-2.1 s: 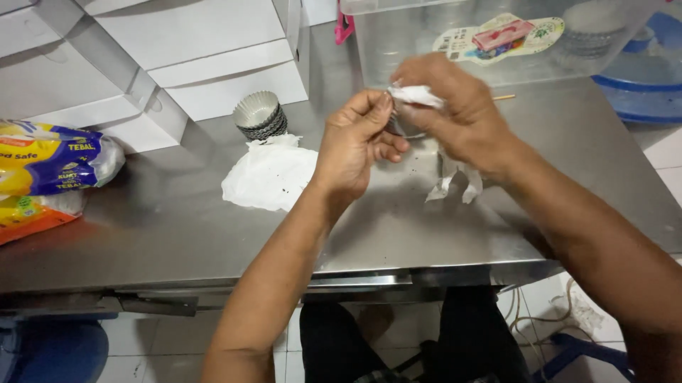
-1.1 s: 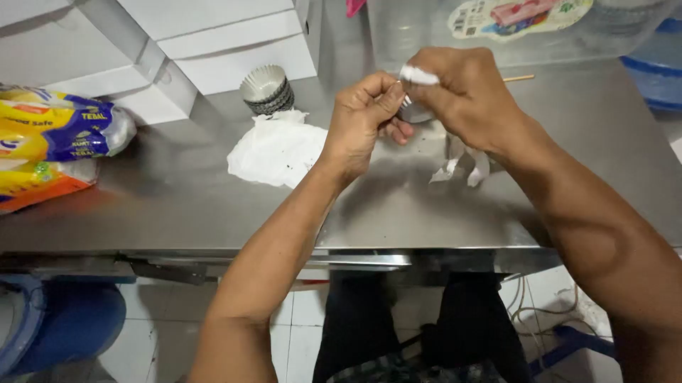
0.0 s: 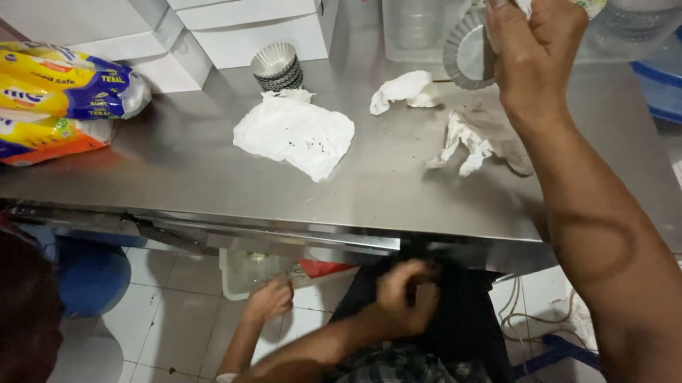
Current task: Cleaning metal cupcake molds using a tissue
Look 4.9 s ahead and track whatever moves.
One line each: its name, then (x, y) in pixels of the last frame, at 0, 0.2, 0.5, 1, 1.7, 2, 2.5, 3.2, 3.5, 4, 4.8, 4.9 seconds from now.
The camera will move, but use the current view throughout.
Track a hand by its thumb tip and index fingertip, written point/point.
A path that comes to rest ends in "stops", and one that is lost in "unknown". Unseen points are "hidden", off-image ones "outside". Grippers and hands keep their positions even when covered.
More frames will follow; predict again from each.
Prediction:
fluted metal cupcake mold: (470, 51) (460, 60) (465, 59) (456, 66) (456, 67) (462, 63) (501, 37) (540, 16) (535, 22) (531, 29) (517, 45) (515, 44)
wadded white tissue: (516, 5) (490, 7) (493, 7) (479, 15) (477, 18) (494, 10) outside outside outside outside outside (544, 2)
left hand: (427, 285)/(423, 275) (357, 273)/(333, 259) (311, 283)/(320, 272) (337, 297)/(314, 281) (411, 273)/(414, 263) (419, 43)/(420, 41) outside/(475, 12) outside outside outside outside/(527, 18) outside/(524, 15)
right hand: (491, 2)/(515, 40) (484, 9)/(492, 37) (480, 10)/(494, 42) (470, 19)/(487, 46) (468, 22)/(484, 51) (477, 10)/(490, 45) outside/(535, 2) outside outside outside/(575, 1) outside/(564, 4) outside

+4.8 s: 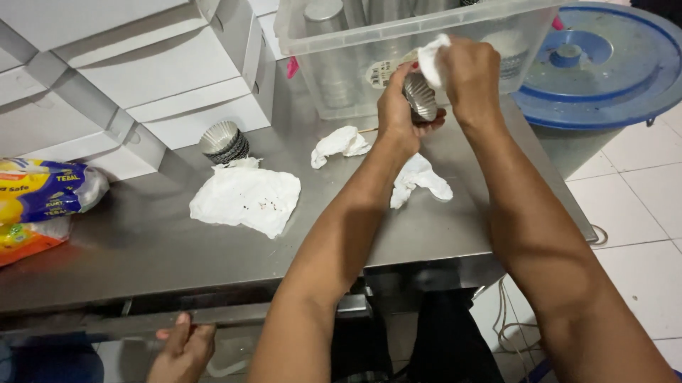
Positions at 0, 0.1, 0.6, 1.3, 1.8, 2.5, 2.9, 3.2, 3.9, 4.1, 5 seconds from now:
fluted metal cupcake mold: (420, 96) (418, 95) (387, 77) (393, 83) (395, 84) (415, 76) (404, 78) (414, 83) (428, 89) (429, 94) (391, 82)
wadded white tissue: (432, 60) (426, 65) (381, 86) (389, 94) (388, 100) (469, 40) (404, 80) (424, 65) (437, 62) (454, 62) (385, 95)
left hand: (410, 63)/(422, 75) (406, 61)/(419, 73) (383, 56)/(389, 67) (392, 60)/(395, 66) (394, 67)/(395, 72) (396, 39)/(402, 56) (382, 47)/(395, 47) (397, 47)/(416, 50) (407, 60)/(426, 67) (412, 59)/(440, 72) (382, 59)/(386, 67)
right hand: (443, 44)/(441, 65) (436, 50)/(434, 58) (385, 100)/(402, 117) (392, 124)/(390, 107) (397, 123)/(401, 112) (437, 46)/(454, 57) (399, 79)/(401, 37) (434, 52)/(430, 49) (451, 40)/(449, 60) (471, 45)/(466, 56) (401, 138)/(382, 118)

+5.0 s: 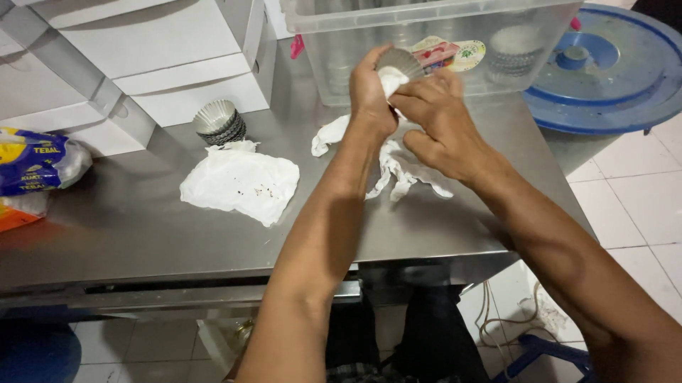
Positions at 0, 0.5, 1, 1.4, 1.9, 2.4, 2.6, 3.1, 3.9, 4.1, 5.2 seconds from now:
fluted metal cupcake mold: (399, 71) (405, 71) (424, 60) (420, 77) (464, 31) outside outside hidden hidden hidden hidden
wadded white tissue: (393, 84) (401, 85) (496, 44) (432, 62) (519, 28) hidden hidden hidden hidden (449, 73) (436, 98)
left hand: (391, 46)/(394, 54) (401, 51)/(403, 59) (407, 34)/(411, 37) (404, 44)/(420, 47) (464, 17)/(465, 12) outside outside (519, 8)/(518, 3) outside (440, 25)/(425, 35) (428, 67)/(421, 69)
right hand: (408, 130)/(389, 108) (420, 120)/(407, 108) (462, 51)/(488, 41) (435, 61)/(432, 34) (522, 21)/(516, 38) (419, 97)/(429, 99) (427, 105)/(437, 106) (428, 111)/(439, 110) (441, 93)/(439, 88) (451, 81)/(452, 61) (444, 87)/(443, 65)

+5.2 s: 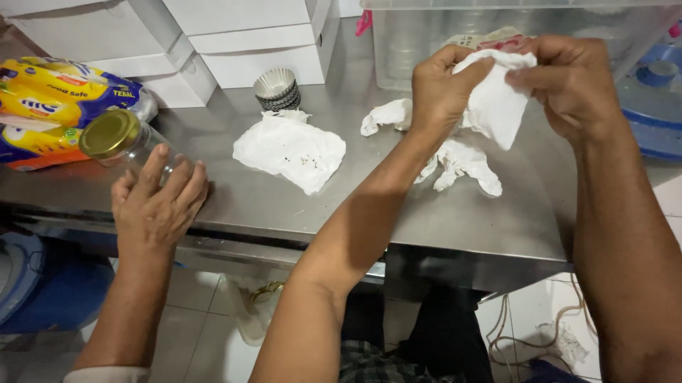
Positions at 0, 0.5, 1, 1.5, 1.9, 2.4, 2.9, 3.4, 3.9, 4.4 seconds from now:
wadded white tissue: (497, 94) (520, 83) (527, 82) (515, 92) (515, 92) (515, 93) (515, 91) (512, 62) (459, 104) (469, 94)
fluted metal cupcake mold: (275, 85) (275, 85) (275, 85) (275, 85) (275, 85) (275, 85) (268, 84) (333, 64) (437, 106) (443, 111)
flat white tissue with dark specks: (289, 151) (289, 151) (289, 151) (289, 151) (287, 148) (307, 149) stops
left hand: (495, 61)/(486, 61) (499, 61)/(485, 71) (496, 87)/(480, 79) (347, 163)/(317, 155) (319, 160)/(315, 169) (338, 156)/(334, 159) (290, 101)/(297, 99) (329, 62)/(324, 79) (439, 77)/(435, 85) (452, 95)/(447, 102)
right hand: (507, 84)/(511, 60) (541, 51)/(557, 42) (519, 74)/(550, 67) (523, 83)/(530, 84) (525, 86)/(527, 87) (524, 82)/(530, 85) (522, 82)/(527, 78) (520, 58)/(532, 59) (466, 79)/(459, 64) (482, 64)/(481, 74)

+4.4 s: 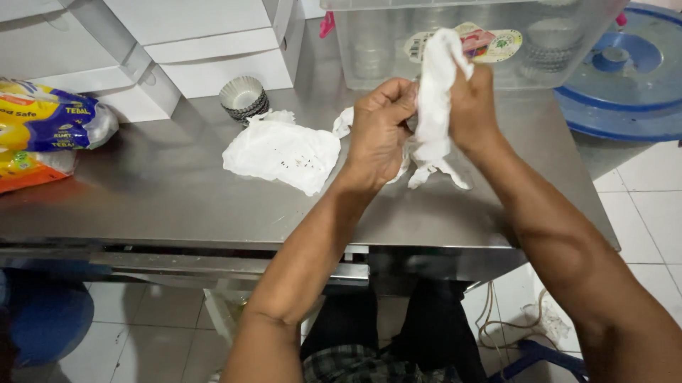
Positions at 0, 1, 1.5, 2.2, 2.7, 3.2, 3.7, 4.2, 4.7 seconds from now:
wadded white tissue: (438, 90) (426, 99) (412, 101) (390, 110) (399, 112) (387, 126) (383, 132) (383, 116) (390, 102)
fluted metal cupcake mold: (413, 110) (407, 91) (383, 103) (368, 100) (379, 95) (377, 100) (376, 95) (384, 96) (380, 103)
left hand: (421, 92)/(417, 100) (392, 67)/(403, 71) (372, 67)/(387, 84) (364, 76)/(373, 85) (378, 72)/(377, 82) (380, 76)/(381, 90) (375, 72)/(373, 86) (386, 76)/(393, 93) (386, 72)/(386, 91)
right hand: (448, 59)/(448, 70) (413, 92)/(411, 87) (405, 122)/(410, 116) (386, 167)/(362, 133) (403, 150)/(389, 127) (399, 157)/(378, 133) (387, 165)/(379, 138) (393, 149)/(379, 128) (394, 155)/(387, 121)

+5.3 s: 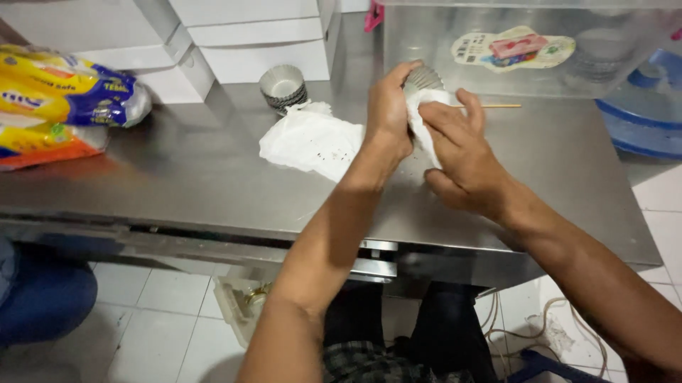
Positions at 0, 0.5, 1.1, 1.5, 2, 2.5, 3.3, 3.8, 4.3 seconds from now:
wadded white tissue: (426, 119) (387, 73) (380, 100) (386, 108) (495, 43) (403, 65) (462, 56) (451, 55) (465, 37)
fluted metal cupcake mold: (423, 86) (380, 82) (385, 77) (389, 84) (416, 75) (400, 98) (440, 105) (421, 93) (415, 90)
left hand: (421, 60)/(417, 77) (392, 39)/(387, 60) (383, 55)/(381, 70) (387, 66)/(379, 79) (393, 57)/(397, 59) (402, 78)/(403, 59) (328, 244)/(291, 207) (404, 41)/(439, 59) (405, 50)/(415, 58)
right hand: (435, 157)/(420, 129) (404, 120)/(380, 85) (400, 139)/(377, 106) (399, 125)/(386, 112) (472, 41)/(477, 37) (403, 85)/(401, 70) (453, 55)/(458, 73) (454, 57)/(434, 69) (466, 55)/(461, 57)

